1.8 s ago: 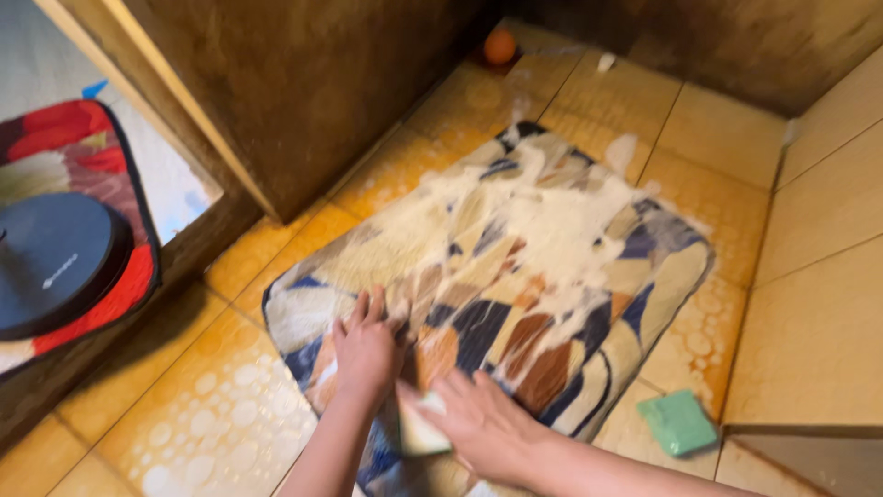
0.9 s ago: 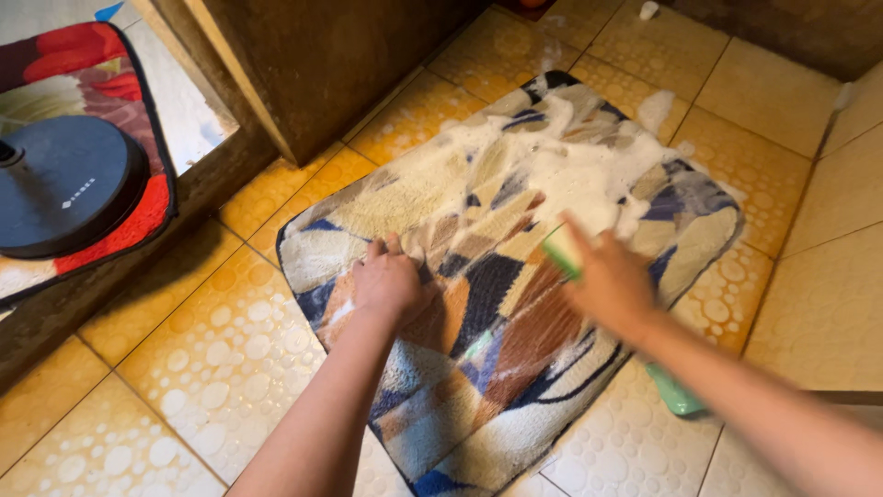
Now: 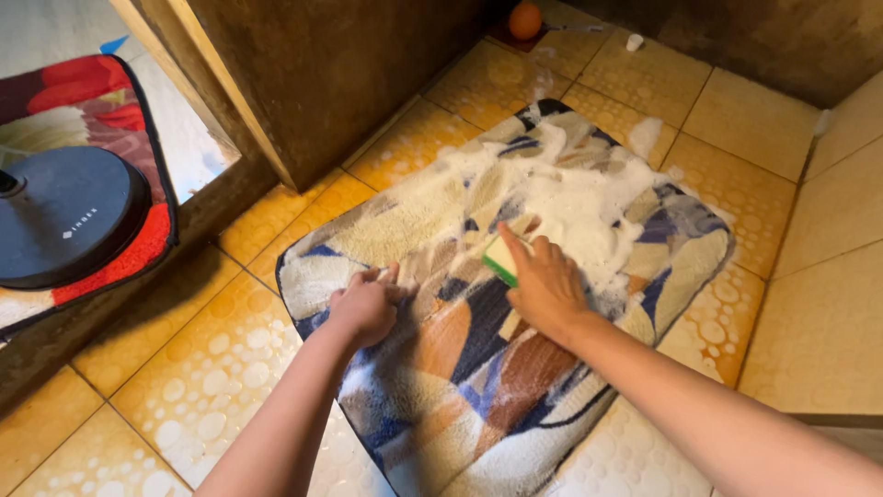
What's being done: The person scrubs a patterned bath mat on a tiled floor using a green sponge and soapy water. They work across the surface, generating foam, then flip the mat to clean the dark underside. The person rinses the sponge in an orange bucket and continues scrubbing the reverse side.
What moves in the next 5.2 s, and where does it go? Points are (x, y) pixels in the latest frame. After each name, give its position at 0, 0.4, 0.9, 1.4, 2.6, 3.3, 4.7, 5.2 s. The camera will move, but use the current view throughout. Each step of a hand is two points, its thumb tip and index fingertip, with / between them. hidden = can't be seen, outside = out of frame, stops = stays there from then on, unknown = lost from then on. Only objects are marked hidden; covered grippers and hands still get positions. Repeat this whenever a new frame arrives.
green and white scrub brush: (508, 260) (546, 301) (560, 312) (580, 259) (551, 347) (606, 254) (626, 266) (609, 268)
left hand: (383, 311)/(412, 290) (425, 325)/(415, 294) (455, 337)/(415, 274) (442, 320)/(396, 271) (497, 346)/(487, 292) (491, 355)/(480, 290) (557, 302)/(556, 283) (534, 338)/(549, 318)
right hand: (509, 299)/(489, 225) (554, 334)/(526, 273) (568, 355)/(558, 312) (585, 291)/(577, 226) (575, 360)/(539, 299) (600, 283)/(604, 213) (631, 297)/(639, 234) (613, 303)/(617, 237)

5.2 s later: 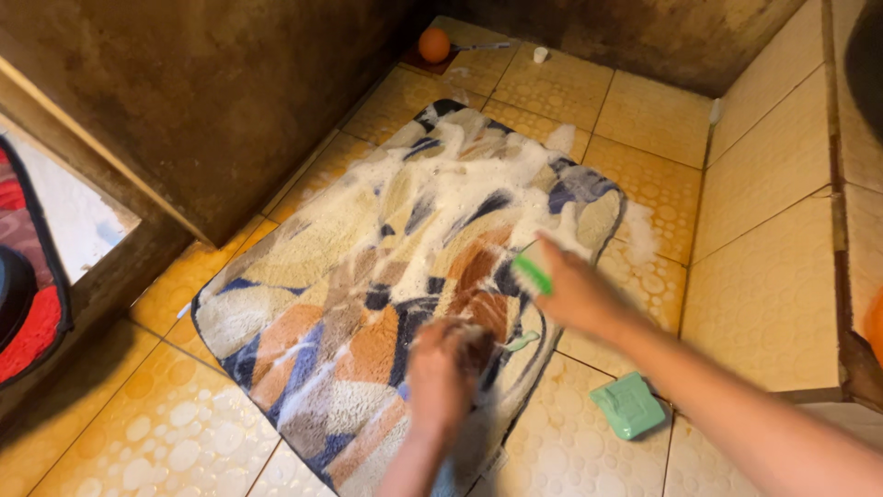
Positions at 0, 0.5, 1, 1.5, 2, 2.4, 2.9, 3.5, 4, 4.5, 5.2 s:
green and white scrub brush: (535, 271) (485, 378) (482, 384) (485, 355) (488, 322) (485, 342) (481, 345) (535, 263) (496, 295) (544, 227) (467, 357)
leaf-patterned bath mat: (411, 290) (411, 290) (411, 290) (411, 290) (411, 290) (411, 290) (411, 290) (411, 290) (411, 290) (411, 290) (392, 301)
left hand: (472, 352)/(483, 330) (424, 353)/(422, 317) (423, 351)/(423, 312) (422, 354)/(425, 315) (421, 358)/(424, 320) (418, 355)/(425, 319) (421, 360)/(426, 320) (424, 356)/(424, 321) (425, 356)/(425, 321) (449, 357)/(438, 325) (440, 400)/(441, 392)
right hand: (543, 304)/(539, 239) (515, 394)/(458, 333) (514, 394)/(453, 339) (507, 378)/(465, 328) (512, 349)/(470, 288) (507, 372)/(475, 300) (500, 379)/(465, 311) (529, 299)/(524, 231) (509, 331)/(479, 269) (546, 264)/(537, 198) (508, 346)/(490, 281)

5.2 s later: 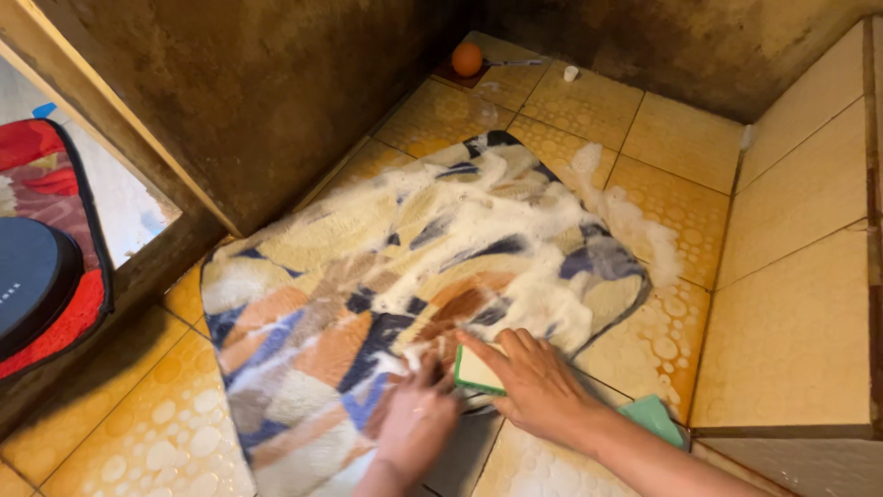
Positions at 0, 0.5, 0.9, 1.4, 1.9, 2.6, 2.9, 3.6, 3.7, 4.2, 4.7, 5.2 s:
green and white scrub brush: (481, 367) (490, 358) (474, 353) (479, 354) (491, 341) (525, 288) (484, 354) (561, 257) (571, 245) (535, 257) (542, 259) (576, 239)
left hand: (452, 408)/(453, 400) (450, 369)/(436, 320) (456, 377)/(442, 313) (443, 378)/(440, 315) (440, 370)/(442, 315) (436, 374)/(438, 313) (435, 371)/(438, 314) (436, 341)/(434, 327) (448, 345)/(433, 329) (434, 345)/(431, 326) (443, 349)/(436, 331) (424, 347)/(436, 325)
right hand: (523, 359)/(509, 294) (529, 376)/(491, 310) (506, 364)/(475, 298) (511, 366)/(476, 305) (517, 367)/(480, 326) (528, 325)/(520, 255) (508, 382)/(466, 320) (554, 291)/(557, 227) (559, 279)/(573, 215) (537, 297)/(537, 229) (545, 297)/(543, 229) (565, 265)/(585, 236)

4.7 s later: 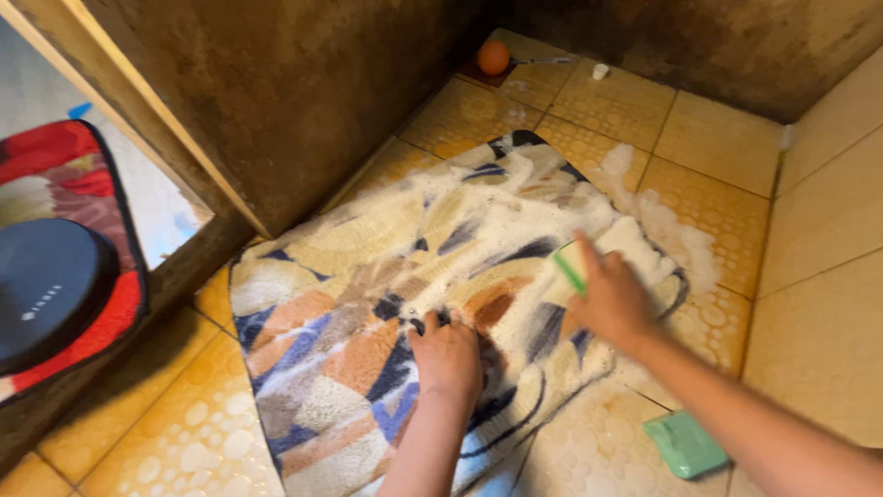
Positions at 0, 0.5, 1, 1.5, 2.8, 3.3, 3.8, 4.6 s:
green and white scrub brush: (573, 266) (607, 245) (559, 250) (559, 274) (515, 306) (517, 290) (510, 296) (502, 378)
left hand: (468, 357)/(460, 338) (448, 355)/(460, 331) (453, 357)/(466, 327) (451, 360)/(464, 333) (441, 357)/(462, 320) (447, 360)/(462, 327) (472, 378)/(463, 325) (458, 365)/(461, 321)
right hand: (575, 306)/(575, 236) (595, 273)/(615, 242) (552, 270)/(558, 259) (542, 287)/(541, 276) (527, 346)/(505, 277) (528, 326)/(509, 258) (519, 331)/(497, 264) (532, 389)/(501, 323)

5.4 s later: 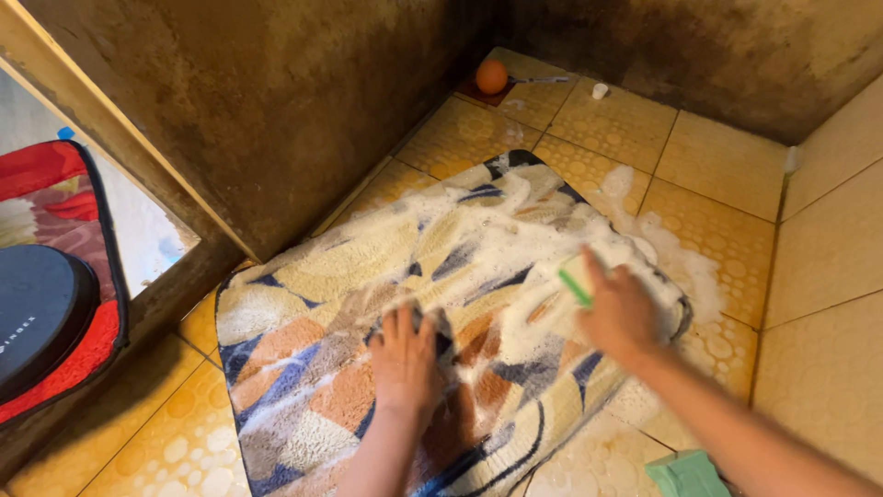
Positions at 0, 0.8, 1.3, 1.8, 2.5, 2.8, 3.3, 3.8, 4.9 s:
green and white scrub brush: (579, 280) (488, 353) (444, 317) (514, 287) (525, 377) (645, 277) (612, 257) (524, 260) (412, 247)
left hand: (437, 372)/(434, 315) (393, 355)/(426, 303) (396, 362)/(412, 325) (392, 356)/(409, 333) (411, 355)/(414, 334) (404, 364)/(411, 334) (404, 363)/(411, 336) (399, 348)/(405, 343) (372, 298)/(376, 281)
right hand: (581, 319)/(573, 258) (521, 374)/(488, 334) (483, 329)/(458, 277) (534, 314)/(527, 257) (560, 385)/(550, 328) (630, 309)/(652, 248) (598, 293)/(608, 228) (539, 291)/(533, 237) (446, 263)/(422, 210)

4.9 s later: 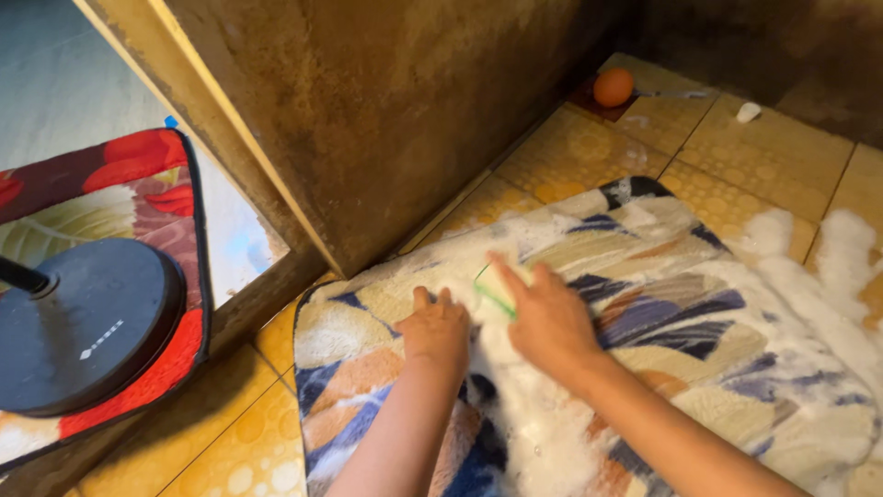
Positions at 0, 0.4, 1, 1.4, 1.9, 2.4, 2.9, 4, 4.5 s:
green and white scrub brush: (502, 287) (708, 219) (663, 184) (565, 199) (470, 234) (628, 260) (670, 269) (825, 322) (741, 354)
left hand: (452, 340)/(456, 319) (453, 342)/(464, 306) (449, 339)/(459, 290) (443, 335)/(456, 290) (459, 326)/(458, 292) (456, 322)/(452, 298) (477, 421)/(465, 400) (480, 398)/(468, 376) (477, 397)/(469, 378)
right hand: (541, 310)/(518, 247) (694, 252)/(726, 194) (649, 214)/(668, 161) (576, 230)/(571, 170) (499, 258)/(482, 209) (635, 301)/(637, 233) (665, 302)/(677, 240) (797, 355)/(839, 282) (736, 397)/(745, 322)

